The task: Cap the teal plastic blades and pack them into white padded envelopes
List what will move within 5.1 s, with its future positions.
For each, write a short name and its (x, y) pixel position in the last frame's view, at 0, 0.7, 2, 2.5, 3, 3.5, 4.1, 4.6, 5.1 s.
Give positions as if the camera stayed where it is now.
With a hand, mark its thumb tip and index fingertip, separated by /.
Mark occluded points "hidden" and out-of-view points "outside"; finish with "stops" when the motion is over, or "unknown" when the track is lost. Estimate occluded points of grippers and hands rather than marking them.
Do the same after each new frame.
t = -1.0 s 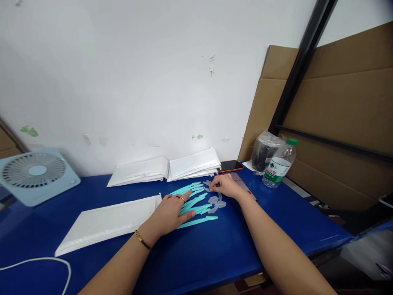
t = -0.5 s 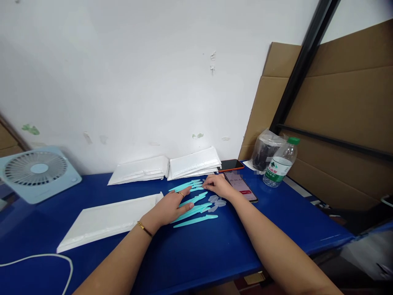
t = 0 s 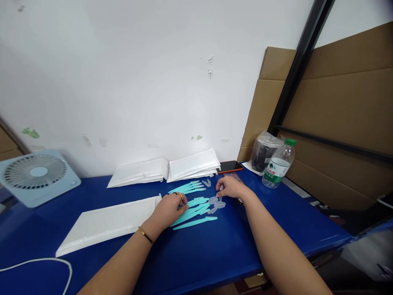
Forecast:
left hand: (187, 206)/(185, 207) (183, 195)/(181, 199) (185, 202)/(185, 204) (185, 202)/(184, 205) (184, 201)/(184, 205) (187, 205)/(187, 205) (187, 201)/(185, 203) (189, 211)/(185, 211) (183, 196)/(184, 198)
right hand: (218, 196)/(218, 192) (215, 184)/(216, 183) (212, 196)/(209, 196) (209, 196)/(207, 197) (205, 196)/(204, 199) (214, 198)/(212, 197) (203, 197)/(202, 197) (221, 205)/(220, 201) (213, 192)/(211, 192)

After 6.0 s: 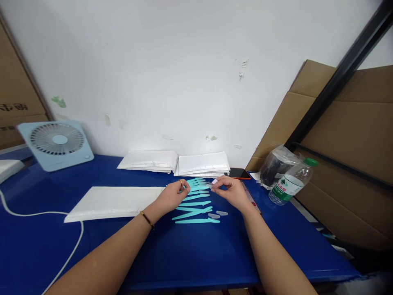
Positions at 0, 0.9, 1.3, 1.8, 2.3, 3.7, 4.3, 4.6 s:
left hand: (190, 188)/(188, 191) (192, 201)/(189, 203) (190, 198)/(188, 202) (190, 194)/(190, 194) (192, 207)/(190, 209) (192, 205)/(192, 201) (188, 187)/(187, 192) (188, 185)/(186, 191)
right hand: (213, 189)/(213, 189) (221, 207)/(221, 205) (215, 199)/(215, 201) (212, 196)/(210, 196) (223, 214)/(221, 212) (217, 184)/(214, 183) (216, 183)/(213, 183) (213, 187)/(209, 187)

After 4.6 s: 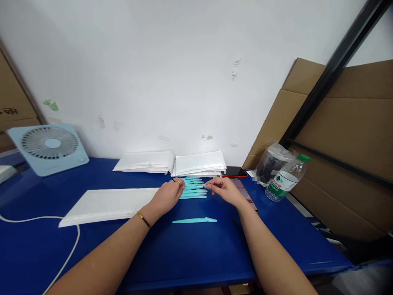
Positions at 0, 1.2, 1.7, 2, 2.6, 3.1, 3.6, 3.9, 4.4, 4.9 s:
bunch of teal plastic blades: (193, 188) (193, 188) (193, 188) (194, 192) (205, 196) (209, 192) (214, 237) (215, 241) outside (226, 251)
teal plastic blade: (195, 220) (188, 192) (192, 194) hidden hidden hidden hidden hidden hidden hidden
left hand: (184, 185)/(183, 190) (186, 191)/(186, 194) (190, 197)/(189, 194) (187, 212)/(183, 179) (195, 205)/(198, 191) (210, 196)/(207, 191) (215, 221)/(211, 217) (217, 226)/(214, 229) (212, 235)/(207, 237) (129, 233)/(138, 183)
right hand: (209, 186)/(206, 186) (214, 186)/(211, 185) (203, 195)/(201, 194) (204, 213)/(200, 182) (206, 202)/(201, 188) (204, 200)/(202, 181) (209, 209)/(209, 213) (205, 213)/(206, 215) outside/(209, 290) (217, 248)/(224, 243)

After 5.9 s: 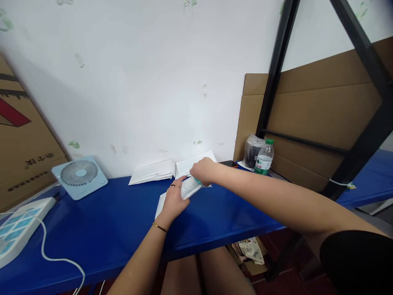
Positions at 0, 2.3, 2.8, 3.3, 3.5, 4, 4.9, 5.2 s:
white padded envelope: (177, 195) (199, 215) (199, 215) (199, 215) (190, 201) (192, 157) stops
white padded envelope: (152, 170) (152, 170) (152, 170) (152, 170) (152, 170) (152, 170) (150, 176) (148, 180)
left hand: (185, 198)/(187, 177) (222, 246)/(222, 229) (221, 245)/(222, 229) (219, 236)/(219, 232) (206, 210)/(210, 205) (155, 179)/(156, 179) (145, 176)/(154, 173) (140, 172)/(144, 167)

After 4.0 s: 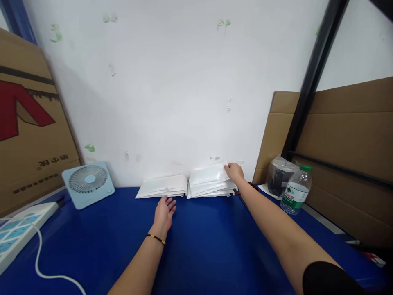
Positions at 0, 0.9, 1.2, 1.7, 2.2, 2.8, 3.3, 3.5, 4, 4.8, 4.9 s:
white padded envelope: (163, 184) (162, 192) (161, 198) (188, 189) (165, 197) (174, 187) (150, 242) (147, 238) stops
bunch of teal plastic blades: hidden hidden hidden hidden (224, 213) (218, 229) (221, 230) stops
left hand: (167, 196)/(167, 195) (157, 191)/(167, 189) (155, 188)/(159, 182) (195, 185)/(185, 173) (165, 191)/(159, 182) (182, 200)/(176, 178) (182, 231)/(182, 215) (206, 210)/(205, 206) (200, 210)/(199, 208) (207, 215)/(204, 216) (210, 220)/(206, 221)
right hand: (226, 166)/(227, 170) (183, 198)/(174, 199) (214, 201)/(206, 196) (211, 202)/(207, 205) (229, 199)/(228, 206) (222, 208)/(225, 216) (223, 218)/(219, 213) (220, 211)/(217, 207) (223, 209)/(223, 207) (230, 212)/(230, 211) (234, 220)/(233, 216)

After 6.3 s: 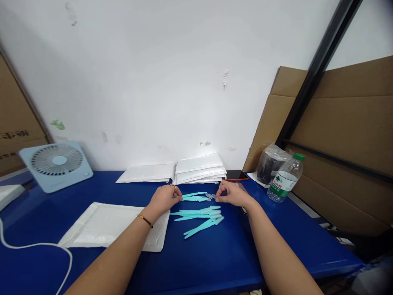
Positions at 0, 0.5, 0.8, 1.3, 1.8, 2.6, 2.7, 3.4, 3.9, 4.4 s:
left hand: (182, 198)/(180, 198) (187, 202)/(183, 206) (183, 199)/(181, 201) (190, 211)/(186, 211) (186, 207)/(181, 211) (187, 209)/(183, 210) (184, 205)/(179, 207) (184, 206)/(182, 206) (190, 214)/(186, 216) (182, 202)/(180, 203)
right hand: (216, 200)/(217, 198) (211, 202)/(213, 201) (212, 199)/(214, 198) (215, 213)/(216, 209) (217, 206)/(219, 203) (212, 210)/(214, 207) (214, 204)/(216, 202) (212, 202)/(214, 201) (214, 215)/(215, 211) (217, 200)/(219, 198)

